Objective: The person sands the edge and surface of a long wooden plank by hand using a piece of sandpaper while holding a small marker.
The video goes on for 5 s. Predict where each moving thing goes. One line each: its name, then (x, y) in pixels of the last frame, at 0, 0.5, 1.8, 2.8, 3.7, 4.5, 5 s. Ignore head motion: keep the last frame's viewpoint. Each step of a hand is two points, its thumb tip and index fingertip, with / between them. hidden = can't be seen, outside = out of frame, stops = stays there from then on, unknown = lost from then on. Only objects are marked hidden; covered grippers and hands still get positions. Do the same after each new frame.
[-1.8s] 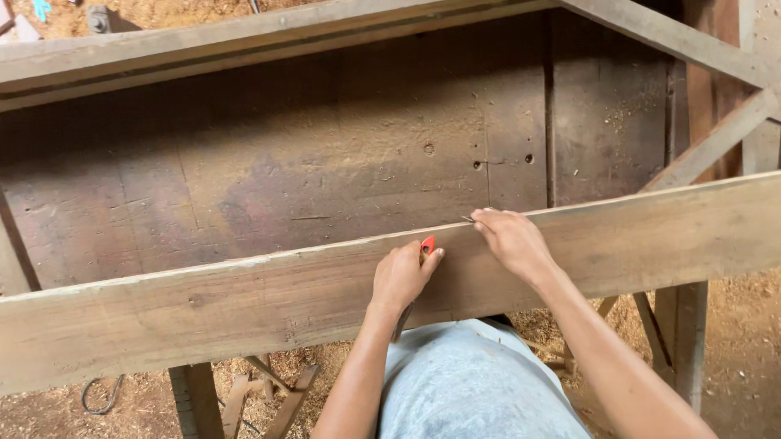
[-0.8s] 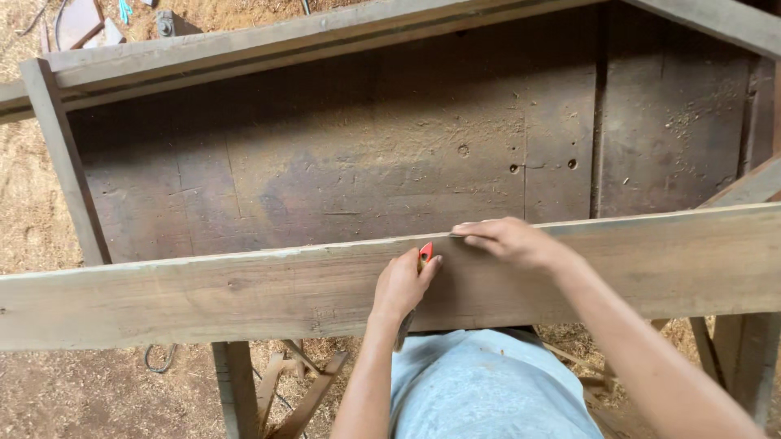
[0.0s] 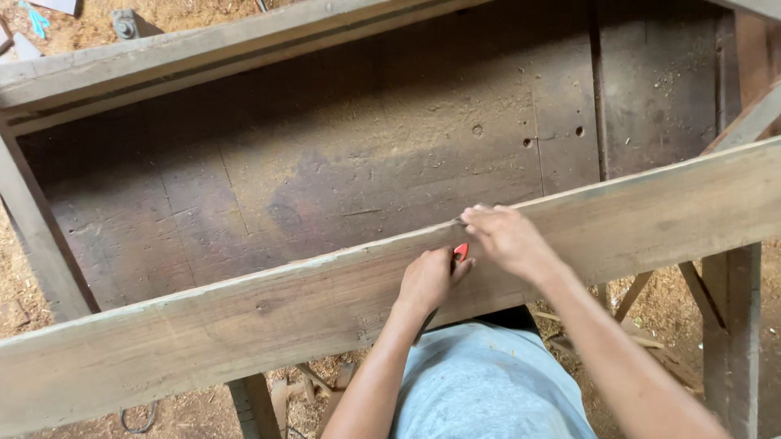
dark gray sandpaper piece: (469, 216) (433, 226) (564, 190) (557, 191) (492, 201) (518, 194) (493, 208)
small brush with red-tipped handle (marker): (459, 254) (442, 262) (517, 231) (520, 228) (488, 240) (480, 239) (478, 238)
left hand: (469, 264)/(451, 267) (451, 271)/(434, 274) (531, 234)/(510, 247) (533, 234)/(513, 240) (498, 248)/(477, 252) (491, 245)/(472, 251) (489, 241)/(472, 247)
right hand: (464, 227)/(457, 215) (443, 243)/(437, 229) (566, 208)/(554, 193) (559, 206)/(546, 195) (497, 214)/(489, 207) (513, 212)/(504, 200) (506, 224)/(495, 209)

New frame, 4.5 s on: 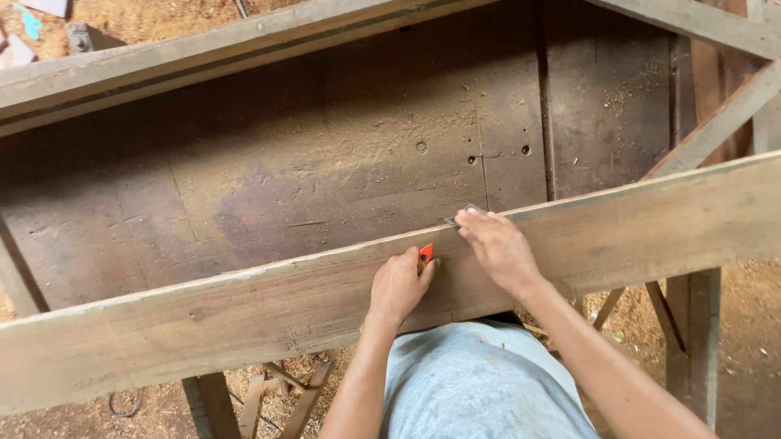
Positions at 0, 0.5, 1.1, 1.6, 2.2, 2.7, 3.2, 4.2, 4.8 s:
dark gray sandpaper piece: (464, 215) (436, 227) (423, 221) (377, 230) (381, 217) (404, 213) (429, 211) (510, 204) (495, 208)
small brush with red-tipped handle (marker): (425, 256) (420, 255) (381, 263) (355, 260) (355, 257) (364, 257) (392, 257) (448, 257) (464, 250)
left hand: (434, 263)/(416, 267) (430, 260)/(414, 263) (391, 274)/(372, 277) (364, 266)/(348, 272) (363, 264)/(347, 270) (377, 262)/(357, 270) (402, 266)/(381, 268) (459, 265)/(435, 268) (476, 258)/(455, 260)
right hand: (456, 233)/(451, 219) (446, 245)/(439, 228) (412, 245)/(409, 226) (389, 253)/(379, 232) (387, 243)/(382, 221) (402, 237)/(395, 216) (432, 232)/(428, 210) (496, 227)/(494, 206) (501, 230)/(489, 209)

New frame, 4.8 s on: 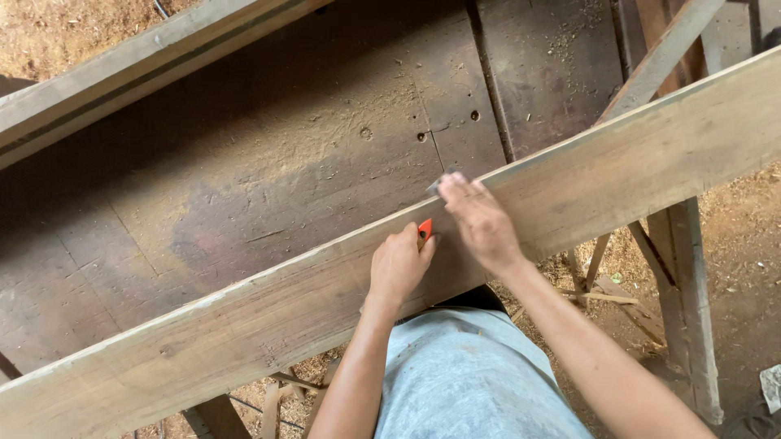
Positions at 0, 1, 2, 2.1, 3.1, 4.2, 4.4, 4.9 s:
dark gray sandpaper piece: (443, 185) (498, 172) (538, 151) (538, 154) (582, 150) (631, 125) (608, 137) (670, 113)
small brush with red-tipped handle (marker): (423, 232) (473, 211) (484, 209) (483, 209) (539, 195) (557, 170) (568, 169) (590, 166)
left hand: (436, 238)/(416, 244) (487, 216)/(467, 223) (499, 214)/(474, 221) (499, 216)/(474, 223) (555, 198)/(531, 208) (576, 171)/(548, 186) (586, 172)/(560, 181) (610, 166)/(582, 178)
right hand: (453, 206)/(438, 187) (502, 193)/(495, 173) (526, 172)/(532, 153) (522, 171)/(532, 148) (576, 169)/(579, 145) (605, 140)/(616, 122) (602, 151)/(604, 128) (651, 132)/(657, 110)

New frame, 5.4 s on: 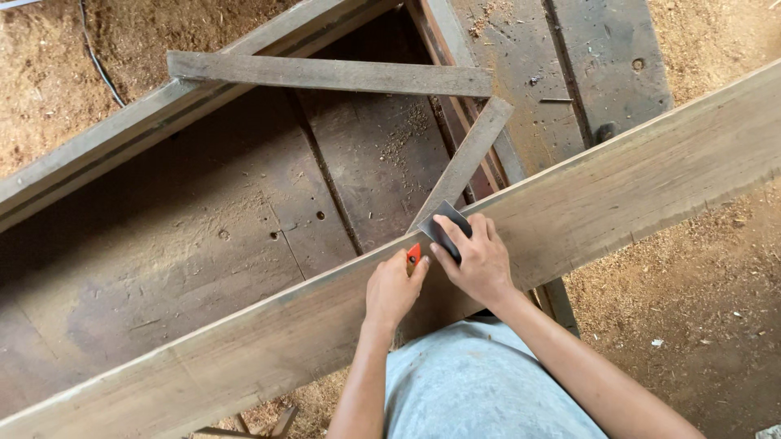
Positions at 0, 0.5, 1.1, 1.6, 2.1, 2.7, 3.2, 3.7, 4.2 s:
dark gray sandpaper piece: (444, 227) (462, 209) (441, 218) (420, 232) (457, 203) (467, 192) (535, 169) (505, 195) (523, 175)
small brush with red-tipped handle (marker): (412, 256) (405, 247) (408, 258) (401, 261) (400, 249) (435, 231) (469, 224) (476, 225) (486, 217)
left hand: (427, 259)/(411, 270) (421, 245)/(407, 262) (422, 263)/(404, 272) (413, 268)/(397, 273) (414, 251)/(400, 266) (451, 235)/(434, 250) (487, 227)/(467, 242) (496, 223)/(476, 235) (503, 221)/(478, 232)
right hand: (441, 244)/(444, 215) (455, 231)/(458, 203) (448, 240)/(436, 222) (434, 245)/(417, 237) (453, 220)/(443, 209) (481, 207)/(468, 194) (532, 188)/(521, 177) (522, 205)/(511, 193) (533, 189)/(519, 176)

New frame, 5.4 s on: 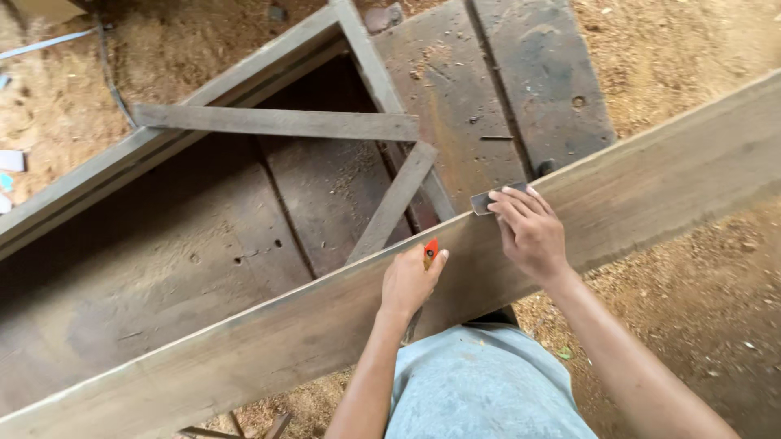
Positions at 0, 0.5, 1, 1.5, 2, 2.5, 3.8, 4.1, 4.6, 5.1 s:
dark gray sandpaper piece: (494, 200) (430, 232) (418, 234) (381, 233) (378, 228) (350, 252) (336, 252) (321, 255) (316, 260) (272, 276)
small brush with red-tipped handle (marker): (431, 251) (395, 269) (370, 274) (363, 269) (361, 259) (347, 270) (322, 281) (311, 284) (295, 292) (273, 294)
left hand: (446, 252)/(426, 264) (410, 270)/(395, 282) (380, 278)/(368, 288) (369, 275)/(361, 281) (370, 263)/(360, 272) (357, 274)/(349, 281) (327, 287)/(321, 290) (320, 287)/(314, 292) (301, 298)/(294, 302) (276, 301)/(271, 302)
right hand: (489, 214)/(483, 206) (456, 234)/(447, 227) (428, 236)/(421, 229) (395, 231)/(391, 223) (380, 224)/(375, 218) (365, 250)/(360, 244) (340, 256)/(334, 247) (338, 264)/(328, 249) (326, 270)/(314, 251) (286, 290)/(261, 270)

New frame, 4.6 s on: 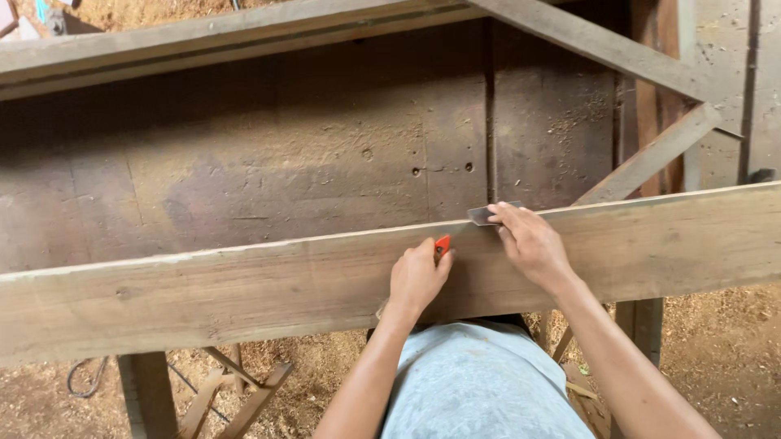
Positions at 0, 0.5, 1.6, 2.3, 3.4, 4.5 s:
dark gray sandpaper piece: (487, 215) (432, 222) (375, 225) (384, 225) (356, 225) (335, 223)
small brush with red-tipped handle (marker): (441, 246) (415, 244) (358, 253) (335, 249) (297, 258) (276, 255)
left hand: (451, 254)/(434, 258) (420, 252)/(407, 252) (364, 261)/(351, 262) (342, 254)/(328, 262) (303, 263)/(291, 270) (283, 259)/(271, 268)
right hand: (497, 227)/(489, 204) (443, 240)/(422, 212) (387, 241)/(372, 214) (382, 238)/(369, 208) (355, 238)/(350, 212) (332, 241)/(325, 214)

